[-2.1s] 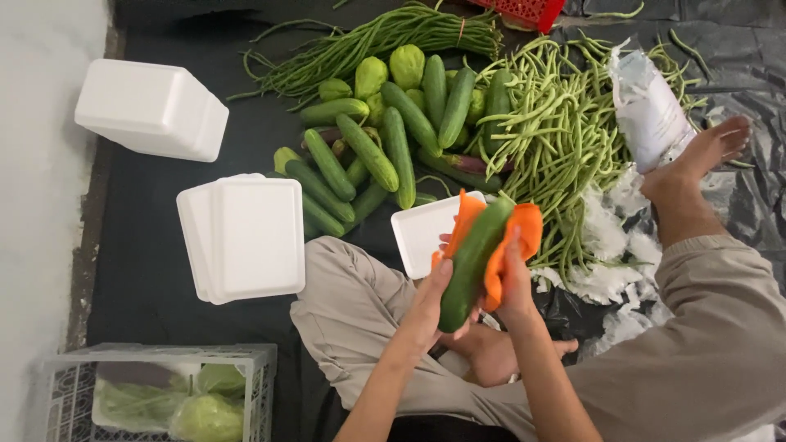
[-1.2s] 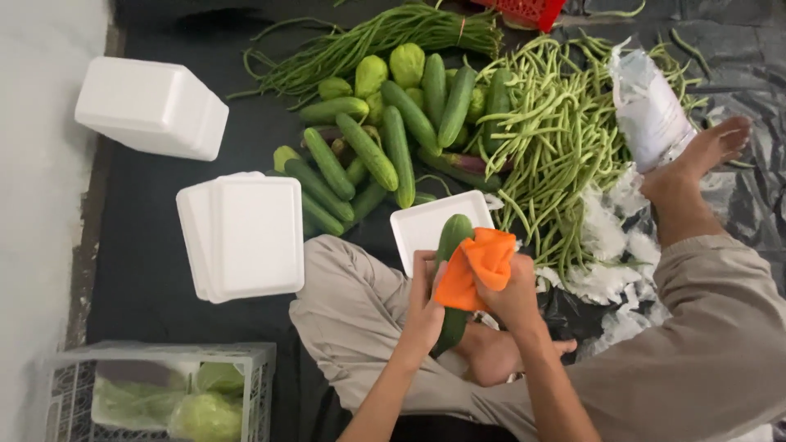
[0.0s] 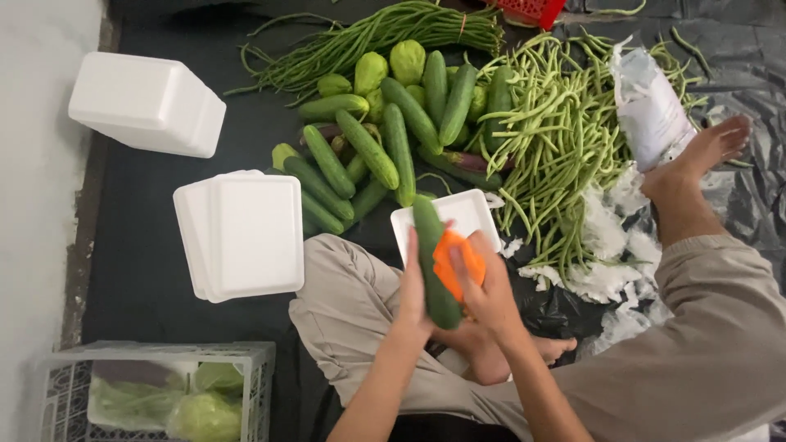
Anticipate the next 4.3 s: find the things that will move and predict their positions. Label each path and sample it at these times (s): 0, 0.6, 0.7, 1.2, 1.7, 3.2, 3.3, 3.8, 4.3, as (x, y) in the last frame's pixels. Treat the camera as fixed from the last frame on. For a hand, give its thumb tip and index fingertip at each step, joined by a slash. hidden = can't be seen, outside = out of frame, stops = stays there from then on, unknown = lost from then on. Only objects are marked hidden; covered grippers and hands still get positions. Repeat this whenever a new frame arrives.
green cucumber: (434, 262) (436, 250) (440, 248) (453, 251) (461, 262) (416, 261) (420, 261) (460, 266) (476, 271)
orange cloth: (458, 262) (455, 248) (464, 265) (462, 249) (472, 282) (425, 266) (434, 271) (488, 245) (499, 239)
left hand: (412, 221)/(446, 227) (411, 213)/(439, 215) (403, 216)/(427, 210) (442, 222)/(440, 216) (469, 246)/(462, 238) (416, 268)/(427, 252) (426, 272)/(422, 248) (469, 275)/(447, 234) (458, 283)/(457, 255)
right hand: (451, 250)/(462, 269) (480, 248)/(467, 248) (491, 257)/(473, 263) (469, 243)/(468, 216) (480, 248)/(466, 269) (451, 277)/(443, 237) (455, 283)/(449, 243) (528, 257)/(490, 234) (502, 269)/(495, 243)

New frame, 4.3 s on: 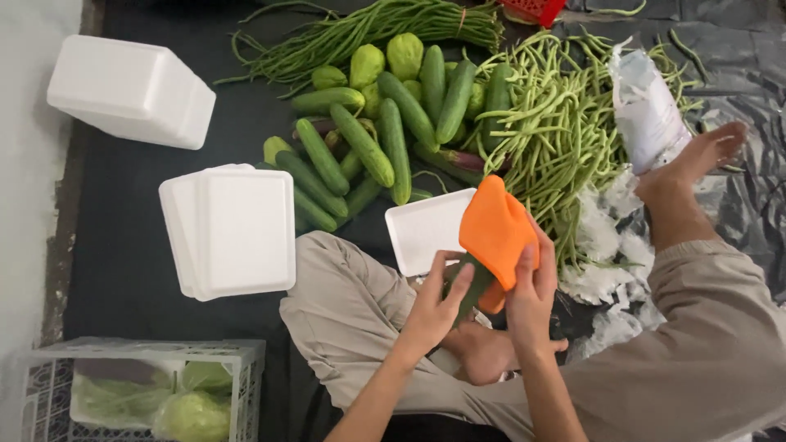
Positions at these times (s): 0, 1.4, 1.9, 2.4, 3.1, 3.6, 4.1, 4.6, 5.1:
green cucumber: (474, 268) (451, 257) (420, 247) (448, 261) (450, 245) (410, 227) (414, 233) (439, 242) (473, 243)
orange cloth: (497, 236) (470, 248) (444, 293) (464, 247) (473, 245) (458, 298) (504, 305) (464, 243) (518, 225)
left hand: (456, 280)/(455, 252) (445, 265)/(453, 256) (410, 255)/(428, 240) (431, 265)/(443, 244) (448, 241)/(438, 219) (415, 216)/(410, 206) (429, 221)/(409, 199) (438, 251)/(424, 217) (468, 271)/(453, 233)
right hand: (500, 266)/(493, 239) (468, 266)/(476, 269) (446, 305)/(455, 313) (464, 245)/(473, 257) (471, 234)/(477, 252) (462, 287)/(467, 283) (528, 285)/(519, 272) (471, 279)/(486, 266) (520, 252)/(521, 224)

